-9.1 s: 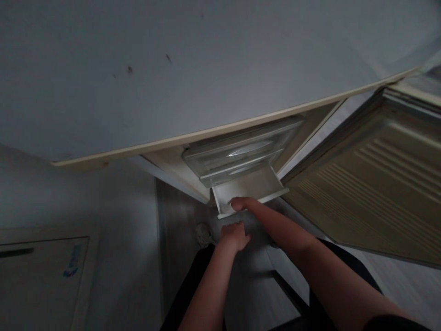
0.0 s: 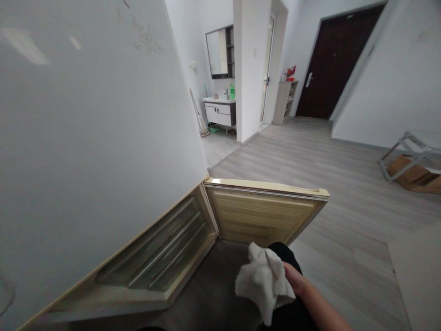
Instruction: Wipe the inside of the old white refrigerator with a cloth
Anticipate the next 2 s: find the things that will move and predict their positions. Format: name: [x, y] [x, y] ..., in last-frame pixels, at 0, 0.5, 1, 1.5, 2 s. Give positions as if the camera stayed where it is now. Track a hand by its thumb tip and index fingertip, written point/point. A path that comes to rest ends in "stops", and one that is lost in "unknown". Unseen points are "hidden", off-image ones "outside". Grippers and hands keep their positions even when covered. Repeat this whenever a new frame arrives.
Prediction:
white cloth: [265, 279] [269, 250] [283, 260] [297, 260] [248, 271]
right hand: [268, 262]/[263, 267] [274, 236]/[268, 244] [291, 250]/[288, 259] [294, 251]/[281, 254] [258, 262]/[247, 262]

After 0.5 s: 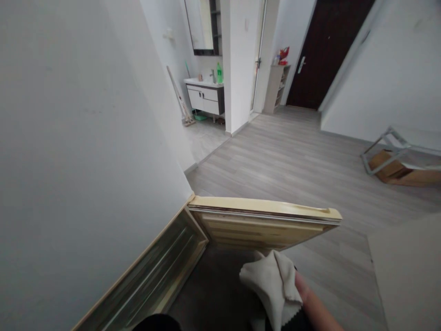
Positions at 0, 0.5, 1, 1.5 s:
white cloth: [273, 284] [289, 295] [303, 291] [249, 309]
right hand: [278, 265]/[270, 274] [298, 282]/[295, 292] [300, 281]/[286, 283] [259, 292]/[246, 293]

